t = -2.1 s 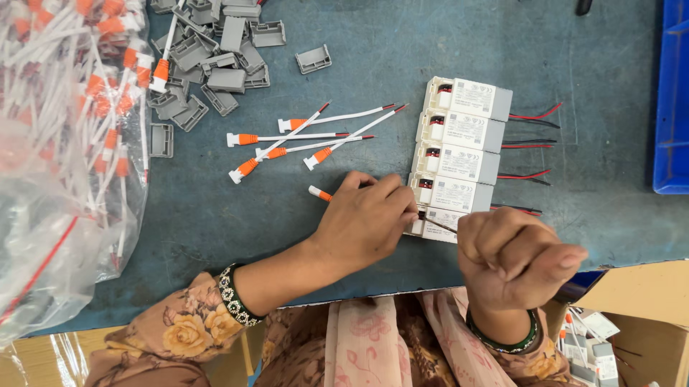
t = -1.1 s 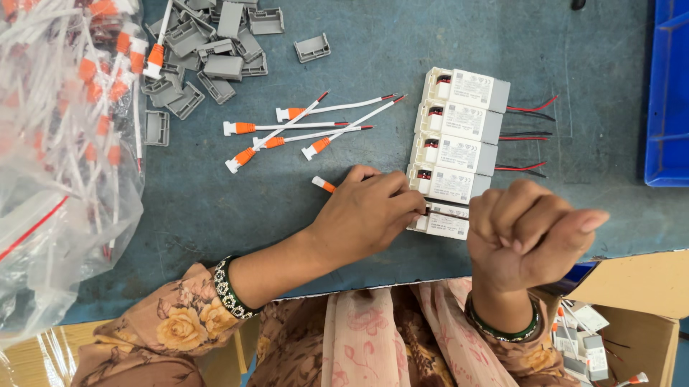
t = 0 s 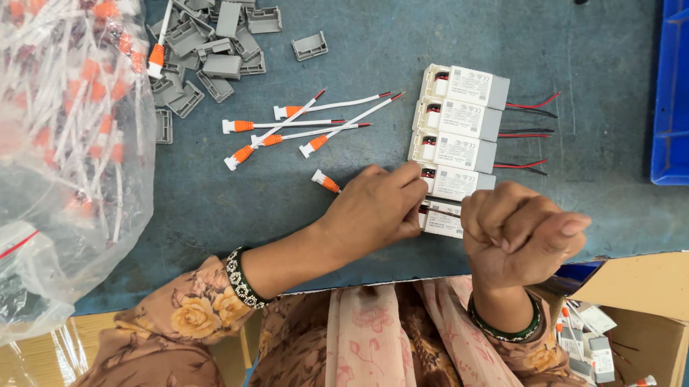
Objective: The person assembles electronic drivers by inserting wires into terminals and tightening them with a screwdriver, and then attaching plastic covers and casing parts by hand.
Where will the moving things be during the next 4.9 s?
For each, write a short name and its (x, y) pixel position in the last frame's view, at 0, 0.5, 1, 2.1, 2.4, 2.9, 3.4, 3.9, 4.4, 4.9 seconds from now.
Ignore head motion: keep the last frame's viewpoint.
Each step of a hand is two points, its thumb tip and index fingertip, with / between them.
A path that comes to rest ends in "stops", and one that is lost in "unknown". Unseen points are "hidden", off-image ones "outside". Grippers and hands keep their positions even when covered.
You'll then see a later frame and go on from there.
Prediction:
screwdriver with yellow-green handle: (463, 217) (465, 218) (464, 218) (519, 228) (514, 249) (541, 221) (540, 225) (519, 221) (506, 189) (483, 186)
white cable with orange connector: (335, 188) (326, 208) (326, 197) (332, 177) stops
white cable with orange connector: (351, 121) (351, 121) (351, 121) (379, 102) (389, 86) (489, 166) (497, 184) (447, 170) (328, 165) (328, 164)
left hand: (415, 215)/(412, 199) (408, 204)/(407, 201) (396, 219)/(408, 214) (369, 124)/(364, 107) (387, 101)/(376, 78) (502, 176)/(485, 165) (508, 201)/(499, 186) (477, 180)/(462, 171) (426, 170)/(415, 166) (427, 170)/(414, 167)
right hand: (591, 229)/(517, 244) (593, 229)/(516, 247) (589, 231)/(514, 250) outside/(601, 250) (563, 214)/(536, 242) (514, 186)/(512, 174) (513, 188)/(513, 189) (501, 187)/(498, 188) (653, 192)/(553, 214) (620, 182)/(535, 210)

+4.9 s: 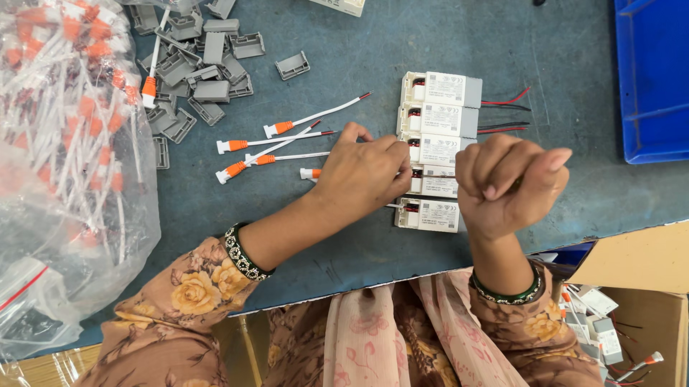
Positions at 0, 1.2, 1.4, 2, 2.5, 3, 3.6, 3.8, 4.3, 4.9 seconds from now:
screwdriver with yellow-green handle: (458, 177) (468, 174) (465, 174) (461, 174) (459, 173) (465, 173) (475, 175) (495, 182) (507, 185) (507, 194)
white cable with orange connector: (315, 173) hidden hidden hidden hidden (332, 197) (378, 189) (396, 186) stops
white cable with orange connector: (317, 115) (317, 115) (317, 115) (317, 115) (317, 115) (317, 115) (317, 115) (364, 96) (450, 164) (458, 171)
left hand: (408, 169)/(396, 168) (420, 177)/(412, 173) (421, 174)/(412, 171) (415, 175)/(421, 169) (412, 170)/(412, 169) (407, 180)/(412, 174) (410, 172)/(410, 156) (361, 99)/(355, 83) (445, 172)/(440, 155) (455, 171)/(443, 159)
right hand: (576, 159)/(509, 195) (594, 153)/(527, 189) (578, 157)/(515, 193) (569, 149)/(507, 191) (565, 153)/(506, 190) (573, 148)/(510, 190) (593, 148)/(524, 190) (610, 130)/(558, 169) (468, 149)/(466, 143) (469, 158)/(471, 159)

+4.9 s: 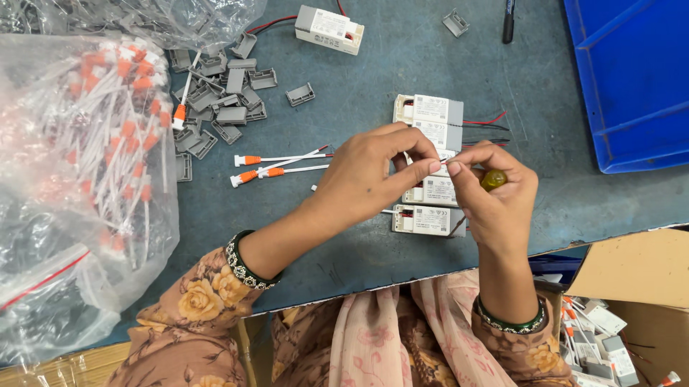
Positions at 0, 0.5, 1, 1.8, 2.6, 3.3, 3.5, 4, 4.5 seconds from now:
screwdriver with yellow-green handle: (486, 191) (480, 164) (446, 144) (439, 149) (455, 145) (439, 147) stops
white cable with orange connector: (436, 162) (320, 159) (326, 156) (327, 164) (333, 160) (336, 169) (334, 173) (334, 182) (332, 175)
left hand: (437, 168)/(428, 161) (403, 150)/(399, 151) (404, 153)/(397, 154) (408, 157)/(399, 155) (412, 170)/(412, 163) (415, 170)/(410, 158) (412, 166)/(411, 154) (405, 162)/(405, 159) (401, 175)/(409, 165)
right hand: (451, 164)/(452, 164) (597, 116)/(538, 165) (522, 95)/(482, 148) (510, 116)/(475, 162) (541, 92)/(499, 144) (502, 94)/(476, 146) (499, 95)/(473, 144) (498, 96)/(474, 145) (504, 97)/(478, 148)

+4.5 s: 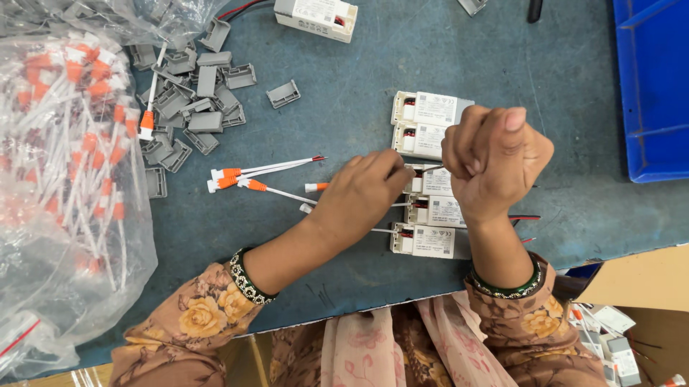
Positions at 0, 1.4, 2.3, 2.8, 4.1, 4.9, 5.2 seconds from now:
screwdriver with yellow-green handle: (442, 167) (512, 167) (547, 262) (532, 273) (474, 251) (502, 248) (540, 215)
white cable with orange connector: (322, 186) (322, 157) (350, 181) stops
white cable with orange connector: (265, 167) (265, 167) (278, 157) (285, 151) (270, 153) stops
white cable with orange connector: (262, 172) (262, 172) (312, 127) (279, 115) stops
white cable with orange connector: (287, 195) (287, 195) (287, 195) (292, 176) (452, 252) (417, 207) (395, 169)
left hand: (398, 187)/(407, 176) (396, 178)/(404, 153) (316, 129)/(311, 115) (282, 162)/(273, 156) (418, 234)/(417, 226) (432, 188)/(429, 184) (406, 157)/(401, 154)
right hand: (521, 116)/(485, 168) (672, 122)/(592, 169) (673, 232)/(624, 274) (636, 233)/(599, 277) (446, 235)/(439, 237) (565, 200)/(533, 205) (671, 173)/(598, 210)

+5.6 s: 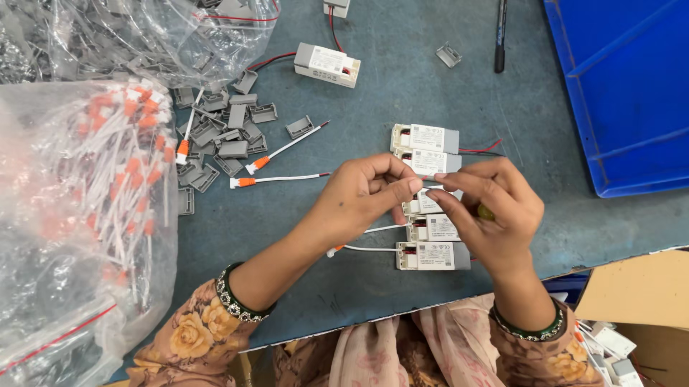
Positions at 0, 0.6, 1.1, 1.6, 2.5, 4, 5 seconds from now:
screwdriver with yellow-green handle: (484, 213) (508, 224) (491, 219) (490, 198) (442, 133) (444, 140) (434, 141)
white cable with orange connector: (404, 193) (395, 189) (410, 198) (380, 160) (325, 151) (324, 154) (326, 163)
left hand: (414, 188)/(416, 188) (424, 192)/(419, 181) (433, 207)/(429, 194) (405, 166)/(400, 161) (398, 151)/(393, 151) (399, 157)/(395, 155) (404, 163)/(401, 161)
right hand: (431, 192)/(446, 179) (456, 197)/(470, 193) (449, 198)/(453, 197) (455, 182)/(451, 180) (517, 76)/(480, 131) (524, 85)/(497, 146) (501, 84)/(477, 143)

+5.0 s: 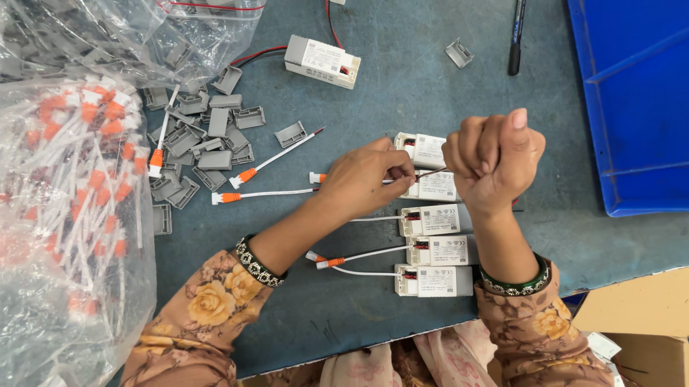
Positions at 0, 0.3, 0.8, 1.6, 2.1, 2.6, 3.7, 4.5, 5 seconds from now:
white cable with orange connector: (324, 178) (327, 178) (318, 209) (314, 205) (315, 206) (315, 205) (319, 207) (319, 200) (321, 185)
left hand: (409, 183)/(405, 179) (409, 185)/(401, 176) (404, 174)/(402, 170) (405, 180)/(398, 176) (407, 178)/(399, 174) (406, 177)/(400, 172) (406, 180)/(402, 174) (394, 185)/(401, 179) (387, 184)/(404, 177)
right hand: (529, 115)/(493, 172) (516, 120)/(485, 171) (513, 116)/(482, 173) (508, 118)/(481, 169) (506, 122)/(482, 170) (509, 120)/(482, 171) (504, 122)/(481, 171) stops

